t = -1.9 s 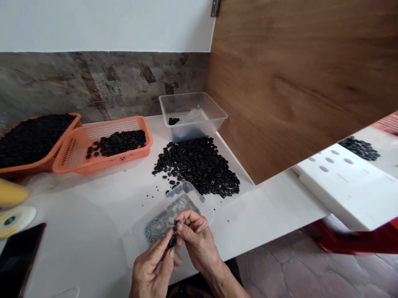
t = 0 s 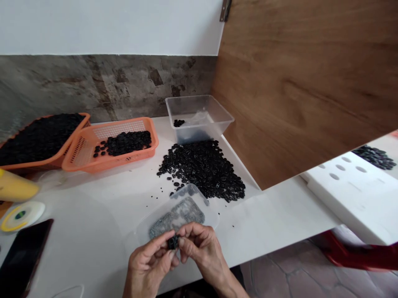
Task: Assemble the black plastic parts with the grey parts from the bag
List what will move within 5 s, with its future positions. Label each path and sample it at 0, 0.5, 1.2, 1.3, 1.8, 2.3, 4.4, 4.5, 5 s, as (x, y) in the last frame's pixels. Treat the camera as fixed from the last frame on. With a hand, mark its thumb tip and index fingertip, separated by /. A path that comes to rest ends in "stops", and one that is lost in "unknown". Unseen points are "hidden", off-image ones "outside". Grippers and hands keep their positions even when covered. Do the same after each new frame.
black oval plastic shell: (172, 243) (172, 244) (171, 244) (171, 246) (170, 253) (168, 257) hidden hidden hidden
left hand: (176, 247)/(175, 233) (171, 252)/(175, 232) (173, 243)/(176, 245) (172, 244)/(177, 248) (170, 249)/(179, 256) (171, 253)/(176, 275) (161, 235)/(170, 242) (160, 234)/(169, 243) (174, 220)/(176, 232)
right hand: (179, 239)/(177, 240) (177, 241)/(176, 241) (173, 247)/(177, 246) (174, 248)/(178, 248) (172, 257)/(180, 250) (170, 258)/(179, 252) (214, 205)/(210, 212) (213, 204)/(211, 212) (213, 216)/(209, 212)

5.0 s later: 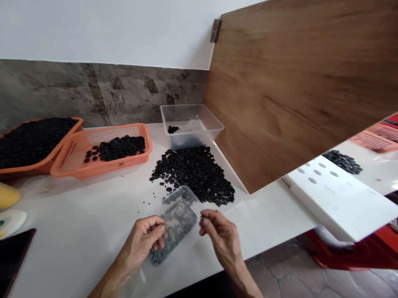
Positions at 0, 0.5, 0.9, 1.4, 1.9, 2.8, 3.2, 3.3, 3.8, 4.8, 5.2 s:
small black plastic insert: (201, 218) (172, 240) (170, 240) (173, 237) (171, 243) (173, 241) (171, 242) (171, 242) (171, 241) (180, 231) (182, 233)
left hand: (166, 223)/(168, 236) (171, 235)/(170, 245) (171, 237)/(169, 242) (168, 241)/(169, 248) (167, 241)/(169, 249) (170, 241)/(170, 247) (169, 242)/(169, 251) (170, 243)/(170, 252) (170, 243)/(171, 253) (141, 183)/(143, 182) (157, 179)/(154, 180)
right hand: (203, 217)/(200, 214) (174, 240)/(164, 240) (171, 239)/(164, 243) (175, 239)/(173, 234) (170, 244)/(169, 242) (175, 237)/(175, 243) (173, 239)/(173, 247) (173, 239)/(173, 247) (171, 241)/(174, 253) (183, 230)/(183, 238) (184, 230)/(184, 238)

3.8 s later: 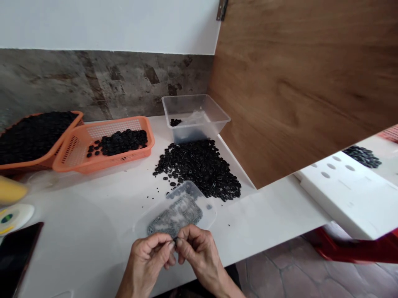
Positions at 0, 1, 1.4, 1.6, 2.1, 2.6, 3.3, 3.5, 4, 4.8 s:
small black plastic insert: (176, 240) (185, 230) (187, 231) (186, 230) (181, 219) (171, 228) (170, 231) (170, 231) (168, 235) hidden
black oval plastic shell: hidden (155, 173) (157, 169) (151, 174) (157, 206) (159, 232) (163, 234) (164, 235) stops
left hand: (174, 241)/(175, 251) (144, 178)/(146, 178) (160, 174)/(157, 175) (155, 172)/(153, 172) (162, 211)/(161, 197) (164, 236)/(164, 222) (167, 240)/(167, 224) (166, 241)/(168, 225) (165, 245)/(171, 229) (163, 235)/(169, 226)
right hand: (176, 240)/(179, 251) (188, 229)/(188, 236) (189, 228)/(189, 235) (188, 227)/(189, 236) (184, 216)/(182, 224) (173, 227)/(175, 235) (172, 227)/(175, 236) (171, 228)/(175, 238) (168, 233)/(173, 243) (171, 234)/(170, 236)

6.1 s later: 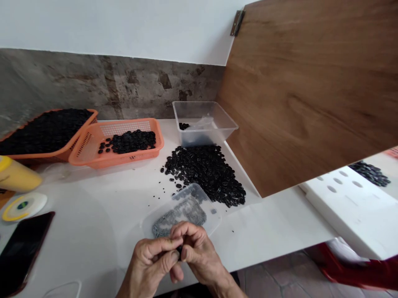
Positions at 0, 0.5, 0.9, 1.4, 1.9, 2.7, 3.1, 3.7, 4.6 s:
black oval plastic shell: (179, 250) (172, 226) hidden hidden hidden hidden hidden hidden hidden
small black plastic insert: hidden hidden hidden hidden (221, 207) (190, 229) (190, 228) (188, 226) (184, 232)
left hand: (178, 250)/(185, 241) (174, 229)/(177, 220) (139, 161)/(135, 154) (168, 224)/(173, 224) unknown
right hand: (186, 254)/(175, 241) (192, 229)/(183, 229) (205, 228)/(199, 230) (220, 212)/(215, 216) (225, 208)/(220, 208) (193, 227)/(190, 230) (188, 229)/(187, 225) (189, 228)/(185, 223) (187, 231)/(184, 240)

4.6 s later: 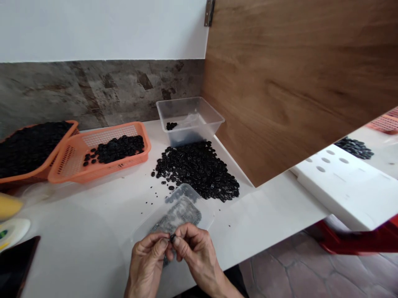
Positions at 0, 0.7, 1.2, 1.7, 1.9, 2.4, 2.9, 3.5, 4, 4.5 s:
small black plastic insert: (173, 238) (171, 240) (173, 236) (179, 232) (183, 227) (189, 227) (185, 219) (175, 229) (178, 231) (173, 238)
small grey metal spring: (170, 238) (169, 240) (169, 236) (177, 233) (177, 231) (180, 226) (182, 220) (171, 231) (174, 232) hidden
black oval plastic shell: hidden hidden hidden hidden hidden (162, 176) (153, 200) (165, 231) (166, 235) (162, 243)
right hand: (174, 236)/(174, 246) (171, 239)/(172, 252) (175, 236)/(176, 246) (180, 231)/(182, 241) (183, 227)/(186, 236) (191, 225)/(191, 233) (186, 216)/(185, 223) (177, 229)/(174, 234) (179, 229)/(176, 235) (174, 235)/(175, 242)

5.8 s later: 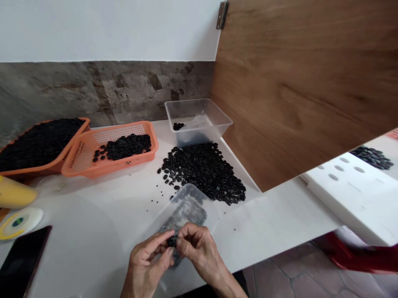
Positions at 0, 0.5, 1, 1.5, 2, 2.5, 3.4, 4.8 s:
black oval plastic shell: (172, 241) (171, 242) (172, 238) (170, 242) (173, 255) (172, 258) hidden hidden
small black plastic insert: hidden hidden hidden hidden hidden hidden (170, 183) (192, 212)
left hand: (175, 247)/(176, 232) (168, 248)/(177, 230) (171, 239)/(175, 229) (169, 240)/(174, 236) (173, 253)/(181, 250) (175, 256)/(184, 254) (146, 191)/(150, 187) (178, 223)/(180, 231)
right hand: (175, 239)/(179, 247) (174, 239)/(180, 252) (174, 238)/(180, 249) (180, 240)/(173, 227) (177, 263)/(168, 240) (176, 264)/(169, 247) (174, 185)/(175, 189) (190, 212)/(188, 209)

